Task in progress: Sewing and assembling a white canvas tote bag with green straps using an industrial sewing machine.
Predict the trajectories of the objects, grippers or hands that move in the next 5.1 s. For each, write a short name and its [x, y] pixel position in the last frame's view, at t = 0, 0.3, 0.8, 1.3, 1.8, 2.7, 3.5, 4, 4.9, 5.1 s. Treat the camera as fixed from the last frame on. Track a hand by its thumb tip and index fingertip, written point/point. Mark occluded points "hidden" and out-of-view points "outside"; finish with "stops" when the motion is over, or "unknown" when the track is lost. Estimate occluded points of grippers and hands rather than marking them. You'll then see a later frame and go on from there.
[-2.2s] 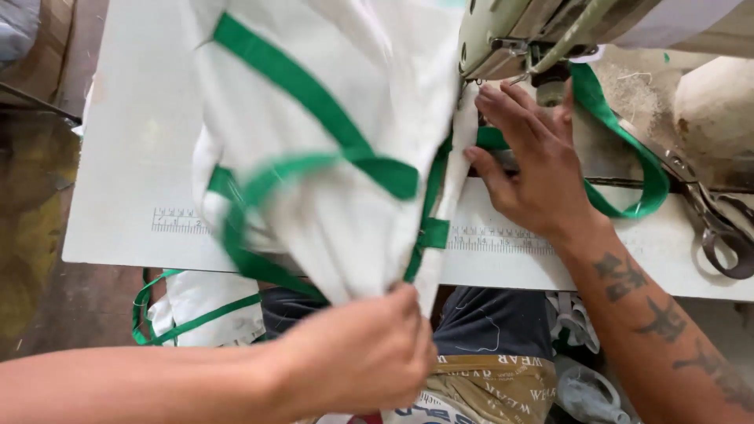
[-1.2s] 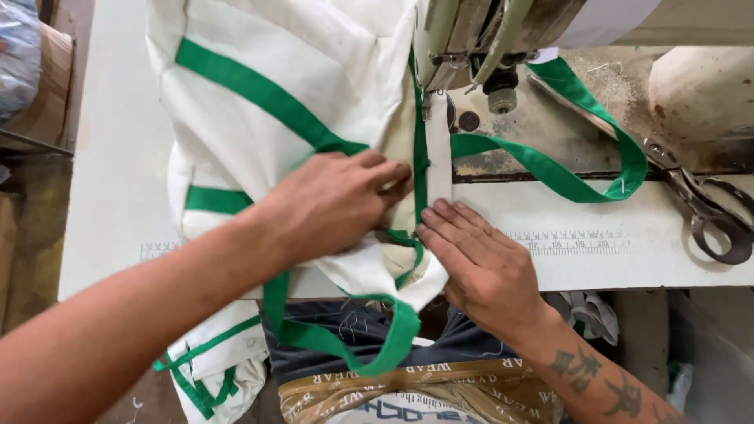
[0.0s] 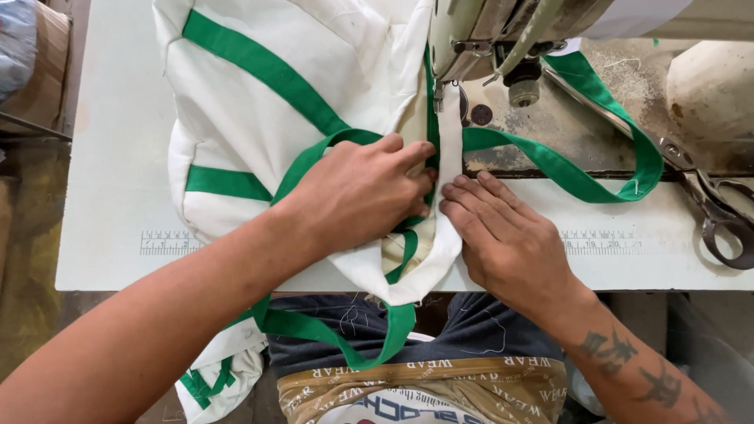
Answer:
white canvas tote bag with green straps: [312, 130] [311, 129] [309, 128] [304, 136] [305, 129] [305, 122] [302, 109] [302, 101] [300, 92] [302, 88]
left hand: [426, 202]/[420, 179] [413, 209]/[428, 180] [422, 211]/[418, 186] [414, 213]/[436, 168] [406, 209]/[419, 179] [407, 125]/[421, 134] [434, 95]/[439, 38] [433, 189]/[432, 150] [423, 174]/[436, 130] [424, 167]/[438, 124]
right hand: [466, 222]/[439, 202] [465, 232]/[438, 210] [452, 234]/[439, 213] [470, 218]/[435, 197] [463, 213]/[434, 196] [460, 215]/[435, 200] [452, 202]/[435, 186] [454, 202]/[433, 173] [450, 189]/[434, 158] [449, 181]/[433, 151]

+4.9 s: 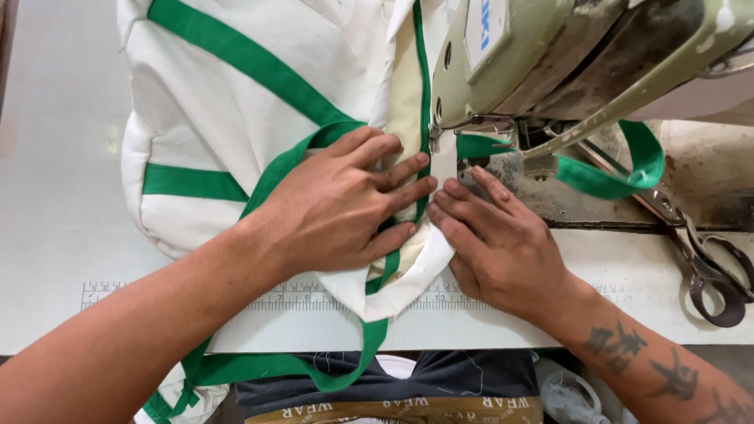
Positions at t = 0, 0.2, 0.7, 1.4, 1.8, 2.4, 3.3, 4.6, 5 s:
white canvas tote bag with green straps: [283, 132] [285, 127] [303, 124] [288, 144] [285, 146] [284, 141] [275, 145] [284, 133] [278, 165]
left hand: [420, 230]/[434, 177] [422, 222]/[436, 171] [391, 327]/[399, 298] [455, 289]/[469, 246] [456, 270]/[421, 245] [447, 266]/[436, 213] [423, 236]/[436, 165] [423, 361]/[450, 261] [465, 359]/[427, 358]
right hand: [449, 248]/[431, 209] [448, 238]/[430, 201] [460, 243]/[437, 206] [459, 281]/[441, 263] [475, 283]/[443, 252] [455, 286]/[433, 248] [433, 215]/[437, 159] [448, 205]/[458, 146] [458, 279]/[430, 249]

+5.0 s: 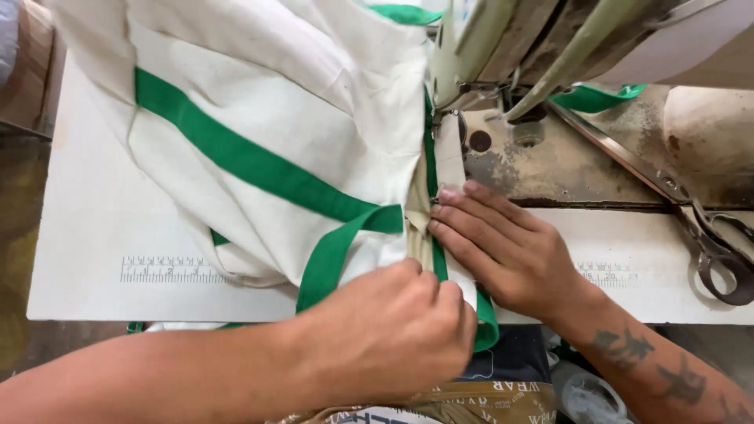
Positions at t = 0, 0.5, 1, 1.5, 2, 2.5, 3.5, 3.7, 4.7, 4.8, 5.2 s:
white canvas tote bag with green straps: [289, 147] [292, 131] [289, 130] [284, 127] [278, 120] [278, 118] [280, 116] [279, 113] [282, 121] stops
left hand: [463, 326]/[428, 327] [431, 220]/[422, 186] [411, 213]/[436, 186] [405, 218]/[442, 169] [401, 207]/[438, 159] [399, 207]/[438, 151] [401, 205]/[438, 149] [400, 204]/[437, 150] [478, 275]/[471, 231] [458, 232]/[486, 197] [448, 242]/[429, 176]
right hand: [455, 250]/[430, 225] [455, 250]/[440, 217] [463, 251]/[435, 234] [454, 255]/[430, 238] [442, 248]/[431, 223] [446, 180]/[445, 145] [442, 188]/[444, 132] [442, 187]/[443, 132] [459, 276]/[445, 230] [459, 253]/[441, 233] [445, 257]/[441, 231]

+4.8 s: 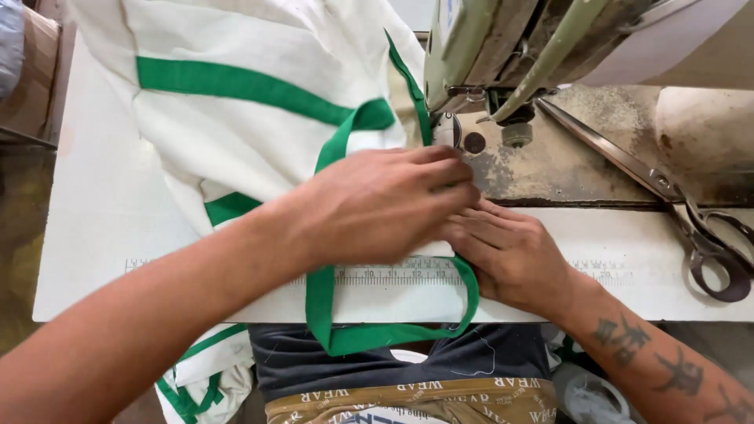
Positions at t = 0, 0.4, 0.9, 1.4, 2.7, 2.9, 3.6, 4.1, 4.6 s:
white canvas tote bag with green straps: [283, 118] [284, 116] [280, 119] [280, 110] [235, 159] [238, 152] [231, 159] [245, 155] [249, 148]
left hand: [452, 227]/[480, 193] [443, 238]/[426, 173] [436, 237]/[424, 187] [429, 233]/[434, 182] [424, 254]/[371, 186] [441, 257]/[416, 197] [436, 275]/[415, 185] [455, 253]/[414, 203] [443, 206]/[437, 184]
right hand: [454, 249]/[436, 230] [441, 253]/[437, 227] [447, 250]/[438, 228] [447, 243]/[434, 217] [446, 268]/[434, 236] [454, 253]/[441, 230] [544, 282]/[552, 289] [501, 195]/[499, 175] [487, 201]/[494, 203]

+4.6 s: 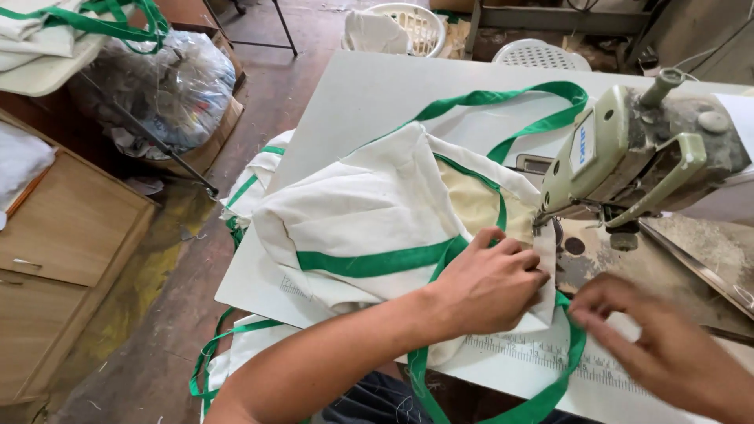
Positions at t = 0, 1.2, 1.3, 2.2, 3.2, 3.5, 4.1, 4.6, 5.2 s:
white canvas tote bag with green straps: [395, 224] [387, 225] [387, 226] [391, 225] [403, 223] [397, 239] [396, 222] [395, 213] [404, 222]
large metal tailor's scissors: [721, 280] [682, 308] [679, 308] [691, 302] [703, 326] outside outside stops
left hand: [545, 299]/[538, 280] [528, 264]/[528, 266] [531, 264]/[529, 267] [531, 313]/[533, 289] [530, 291]/[535, 251] [557, 354]/[571, 340] [542, 331]/[518, 280] [534, 324]/[534, 267] [564, 350]/[545, 337]
right hand: [583, 305]/[588, 310] [581, 305]/[613, 337] [576, 303]/[613, 335] [608, 290]/[632, 315] [626, 300]/[624, 296] [666, 302]/[667, 258] [550, 327]/[538, 305] [548, 315]/[537, 293] [547, 307]/[536, 293]

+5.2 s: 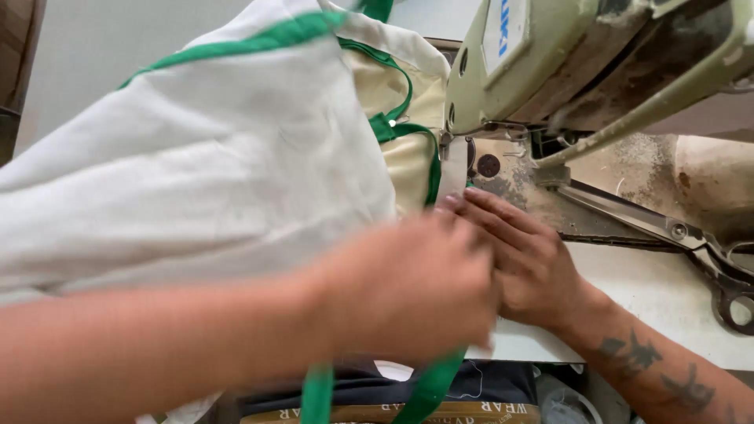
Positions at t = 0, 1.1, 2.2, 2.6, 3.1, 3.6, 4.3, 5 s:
white canvas tote bag with green straps: [242, 165] [232, 149] [230, 130] [219, 126] [185, 173] [144, 218] [144, 217] [71, 231]
large metal tailor's scissors: [683, 233] [683, 233] [683, 233] [683, 233] [683, 233] [643, 228] [559, 262] [522, 311]
left hand: [470, 308]/[450, 290] [434, 289]/[447, 197] [428, 246]/[446, 171] [447, 153]/[424, 113] [396, 278]/[398, 168] [401, 206]/[367, 172] [415, 186]/[387, 187] [304, 218]/[295, 266]
right hand: [451, 254]/[438, 236] [460, 234]/[444, 217] outside unknown

